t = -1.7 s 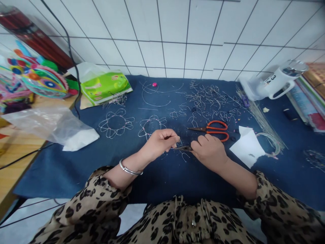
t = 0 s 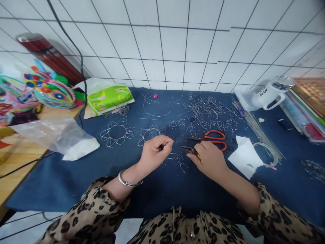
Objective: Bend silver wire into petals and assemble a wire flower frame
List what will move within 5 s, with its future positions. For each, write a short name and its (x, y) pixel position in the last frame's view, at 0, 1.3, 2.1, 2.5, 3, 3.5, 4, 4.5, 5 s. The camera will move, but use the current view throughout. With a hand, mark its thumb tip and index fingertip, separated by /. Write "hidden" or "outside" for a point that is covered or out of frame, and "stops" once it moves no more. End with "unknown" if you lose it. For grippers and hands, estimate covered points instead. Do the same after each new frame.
yellow-handled pliers: (193, 151) (192, 152) (189, 159) (192, 162) (195, 151) stops
short silver wire piece: (175, 141) (179, 144) (181, 156) (183, 163) (176, 142) (180, 146) (176, 144) (173, 146) (173, 146)
left hand: (171, 144)/(173, 147) (175, 145)/(178, 146) (177, 155)/(181, 157) (178, 161)/(184, 164) (174, 140)/(177, 141) (177, 146)/(182, 145) (166, 143)/(175, 142) (165, 154)/(161, 159) (162, 148)/(163, 151)
right hand: (188, 154)/(197, 154) (188, 156)/(198, 155) (186, 164)/(195, 163) (187, 167)/(198, 169) (191, 154)/(200, 158) (190, 153)/(200, 157) stops

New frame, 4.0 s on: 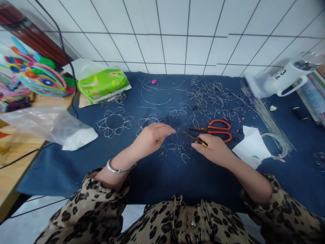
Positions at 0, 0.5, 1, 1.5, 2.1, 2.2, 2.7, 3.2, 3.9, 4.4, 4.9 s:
left hand: (166, 134)/(176, 133) (165, 145)/(161, 150) (162, 139)/(163, 142) (171, 143)/(173, 141) (167, 142)/(176, 147) (166, 142)/(177, 147) (169, 143)/(182, 147) (166, 143)/(178, 149) (159, 138)/(172, 139) (171, 145)/(185, 141) (180, 155)/(191, 149)

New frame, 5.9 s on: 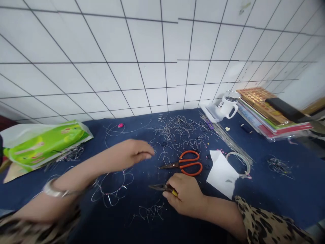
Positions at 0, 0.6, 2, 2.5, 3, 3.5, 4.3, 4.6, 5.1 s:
yellow-handled pliers: (167, 188) (166, 190) (170, 187) (189, 164) (183, 168) (183, 168) (184, 169) (183, 169) (182, 172)
short silver wire piece: hidden hidden (179, 127) (172, 165) (170, 175) (172, 178) (174, 183) (174, 184) (170, 182)
left hand: (151, 155)/(156, 157) (177, 132)/(176, 133) (177, 129)/(179, 127) (168, 161)/(170, 158) (168, 178)/(166, 174) (170, 181)/(171, 179) (176, 184)/(171, 183) (174, 186)/(171, 184) (169, 183)/(168, 185)
right hand: (166, 194)/(170, 190) (167, 197)/(171, 192) (168, 193)/(172, 191) (179, 170)/(179, 168) (175, 177)/(176, 177) (176, 175)/(176, 176) (175, 176)/(175, 179) (174, 177)/(175, 180) (173, 179)/(174, 183)

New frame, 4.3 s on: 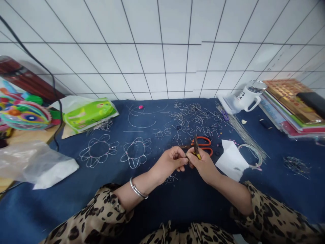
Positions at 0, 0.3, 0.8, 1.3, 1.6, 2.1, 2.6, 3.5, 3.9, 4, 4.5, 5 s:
yellow-handled pliers: (197, 150) (196, 150) (195, 152) (192, 153) (190, 154) (191, 155) (191, 156) (199, 142) (195, 145) (194, 146) (191, 151) (186, 157)
short silver wire piece: (187, 159) (187, 160) (183, 158) (182, 157) (168, 145) (170, 131) hidden hidden hidden hidden hidden hidden
short silver wire piece: hidden hidden hidden hidden hidden hidden hidden (187, 147) (184, 153) (183, 153) (180, 161) (178, 168)
left hand: (189, 160)/(185, 159) (187, 161)/(184, 160) (183, 158)/(181, 160) (180, 156)/(179, 159) (168, 143)/(167, 145) (169, 131)/(169, 132) (169, 123)/(169, 124) (182, 147)/(186, 150) (179, 151)/(183, 154) (176, 150)/(179, 154) (178, 161)/(176, 163) (178, 168)/(175, 169)
right hand: (188, 153)/(188, 157) (188, 154)/(188, 158) (186, 156)/(187, 160) (184, 158)/(185, 161) (184, 159)/(185, 161) (185, 160)/(185, 162) (185, 161)/(185, 163) (192, 146)/(191, 150) (187, 151)/(190, 153) (186, 153)/(189, 155) (185, 161)/(186, 161) (181, 170)/(183, 168)

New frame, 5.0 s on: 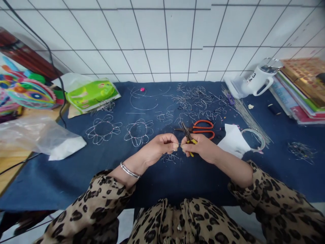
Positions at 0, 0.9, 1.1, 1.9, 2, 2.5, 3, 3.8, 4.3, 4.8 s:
yellow-handled pliers: (188, 136) (191, 135) (191, 136) (189, 137) (188, 137) (185, 139) (186, 139) (184, 141) stops
short silver wire piece: (179, 146) (180, 146) (180, 145) (178, 144) (177, 143) (176, 144) (174, 142) (175, 143) (165, 140) (168, 141)
left hand: (179, 146)/(176, 146) (181, 146)/(177, 148) (182, 145)/(178, 148) (178, 142)/(175, 145) (177, 141)/(174, 144) (176, 141)/(174, 146) (172, 139)/(171, 142) (172, 140)/(174, 142) (164, 135)/(164, 137) (166, 138)/(165, 140)
right hand: (182, 147)/(184, 146) (182, 143)/(183, 144) (182, 142)/(183, 143) (179, 143)/(181, 144) (179, 144)/(180, 144) (177, 148)/(179, 145) (177, 148)/(178, 144) (177, 148)/(179, 149) (185, 142)/(186, 134) (185, 142)/(185, 137)

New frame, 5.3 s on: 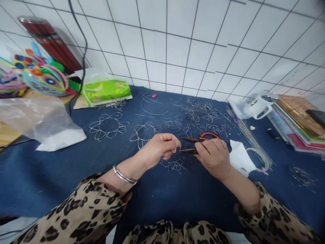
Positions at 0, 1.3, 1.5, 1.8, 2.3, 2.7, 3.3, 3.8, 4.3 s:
short silver wire piece: (180, 148) (180, 148) (180, 147) (180, 145) (176, 141) (179, 145) (181, 148) (181, 149) (182, 151)
left hand: (180, 145)/(179, 147) (179, 144)/(178, 147) (180, 143)/(178, 146) (179, 143)/(178, 147) (174, 135)/(172, 140) (178, 140)/(176, 145) (179, 142)/(178, 146) (181, 144)/(179, 148) (179, 147)/(182, 150)
right hand: (196, 151)/(196, 146) (196, 151)/(198, 147) (196, 150)/(201, 151) (192, 153)/(199, 154) (191, 153)/(200, 151) (194, 152)/(199, 148) (196, 151)/(200, 151) (194, 153)/(199, 155) (190, 158)/(198, 157)

